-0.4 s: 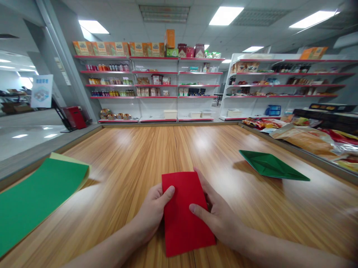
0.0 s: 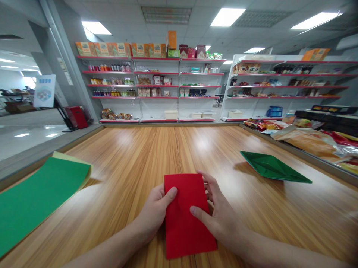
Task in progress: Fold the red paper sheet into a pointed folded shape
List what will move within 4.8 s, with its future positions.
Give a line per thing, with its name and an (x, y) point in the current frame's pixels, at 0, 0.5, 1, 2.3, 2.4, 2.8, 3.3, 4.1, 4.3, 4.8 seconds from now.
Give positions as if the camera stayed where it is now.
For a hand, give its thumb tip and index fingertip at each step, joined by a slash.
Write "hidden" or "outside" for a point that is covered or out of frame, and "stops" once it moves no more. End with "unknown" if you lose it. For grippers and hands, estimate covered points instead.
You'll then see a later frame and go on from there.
red paper sheet: (188, 214) (187, 213) (187, 215) (190, 219) (189, 221) (189, 223) (189, 221) (190, 213) (191, 218) (189, 218)
left hand: (179, 187)/(185, 185) (180, 186)/(185, 185) (180, 186)/(185, 186) (181, 189)/(188, 199) (176, 182)/(182, 203) (169, 177)/(179, 191) (171, 178)/(179, 193) (176, 189)/(174, 176) (180, 205)/(180, 181) (189, 216)/(179, 186)
right hand: (193, 206)/(198, 174) (193, 206)/(199, 171) (194, 209)/(197, 170) (196, 210)/(186, 185) (195, 213)/(184, 195) (193, 214)/(183, 200) (192, 210)/(182, 190) (194, 203)/(187, 186) (196, 207)/(193, 183) (196, 210)/(191, 185)

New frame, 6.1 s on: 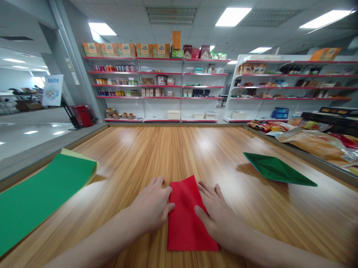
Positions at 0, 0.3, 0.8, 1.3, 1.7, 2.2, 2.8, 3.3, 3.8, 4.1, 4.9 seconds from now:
red paper sheet: (189, 214) (189, 215) (188, 215) (188, 216) (187, 216) (187, 216) (187, 216) (187, 217) (187, 217) (187, 217) (193, 221)
left hand: (173, 203)/(172, 200) (174, 235)/(174, 196) (176, 248)/(177, 190) (175, 246)/(177, 187) (174, 244)/(175, 187) (174, 247)/(176, 186) (172, 245)/(174, 180) (173, 241)/(179, 182) (174, 241)/(181, 187) (174, 239)/(178, 186) (185, 252)/(185, 186)
right hand: (197, 207)/(190, 186) (197, 208)/(190, 189) (197, 209)/(189, 187) (197, 209)/(185, 188) (199, 213)/(182, 190) (200, 217)/(180, 191) (193, 233)/(176, 196) (196, 232)/(176, 198) (195, 233)/(175, 199) (195, 232)/(175, 199) (200, 216)/(183, 201)

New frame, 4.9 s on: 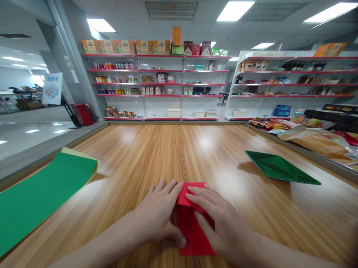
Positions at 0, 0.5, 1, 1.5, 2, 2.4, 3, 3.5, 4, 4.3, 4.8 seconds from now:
red paper sheet: (195, 219) (203, 230) (206, 229) (206, 230) (206, 231) stops
left hand: (187, 250)/(187, 184) outside/(182, 185) (202, 267)/(182, 186) outside/(186, 185) outside/(184, 186) outside/(185, 186) (201, 258)/(185, 186) (202, 259)/(184, 186) (204, 259)/(186, 185) (205, 258)/(187, 187) (202, 252)/(183, 185)
right hand: (202, 214)/(185, 200) (198, 205)/(195, 208) (196, 214)/(190, 189) (200, 221)/(188, 192) (199, 226)/(185, 197) (199, 215)/(187, 195) (198, 217)/(188, 194) (198, 219)/(187, 194) (198, 222)/(186, 196) (198, 222)/(185, 197) (198, 224)/(186, 199)

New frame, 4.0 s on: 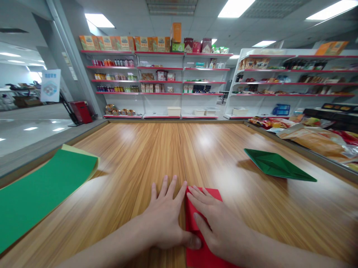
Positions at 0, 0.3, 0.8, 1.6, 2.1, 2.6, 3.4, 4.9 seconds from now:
left hand: (203, 251)/(186, 182) (204, 250)/(187, 183) (200, 244)/(183, 181) (199, 242)/(185, 182) (201, 245)/(185, 184) (200, 245)/(182, 182) (204, 249)/(186, 185) (195, 236)/(177, 181)

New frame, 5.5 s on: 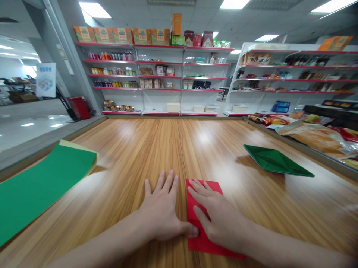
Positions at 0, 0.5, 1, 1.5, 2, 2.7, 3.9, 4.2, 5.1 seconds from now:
left hand: (191, 226)/(178, 176) (192, 227)/(180, 177) (197, 232)/(180, 176) (196, 233)/(184, 177) (193, 233)/(186, 177) (199, 236)/(183, 175) (183, 246)/(190, 225) (182, 243)/(191, 230) (181, 245)/(189, 237)

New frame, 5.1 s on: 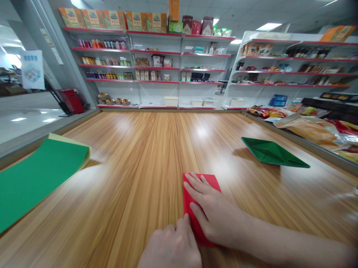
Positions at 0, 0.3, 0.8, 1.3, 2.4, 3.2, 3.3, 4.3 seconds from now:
red paper sheet: (203, 208) (203, 208) (203, 207) (203, 207) (202, 207) (197, 183) (193, 184) (191, 178)
left hand: (178, 235)/(186, 227) (179, 234)/(186, 225) (180, 234)/(187, 227) (180, 234)/(189, 223) (178, 233)/(188, 219) (193, 182)/(194, 194) (189, 179)/(186, 198) (189, 171)/(187, 182)
right hand: (195, 207)/(182, 185) (195, 207)/(183, 184) (194, 207)/(183, 185) (194, 207)/(183, 185) (193, 209)/(183, 188) (197, 178)/(199, 169) (199, 171)/(201, 160) (198, 175)/(190, 174)

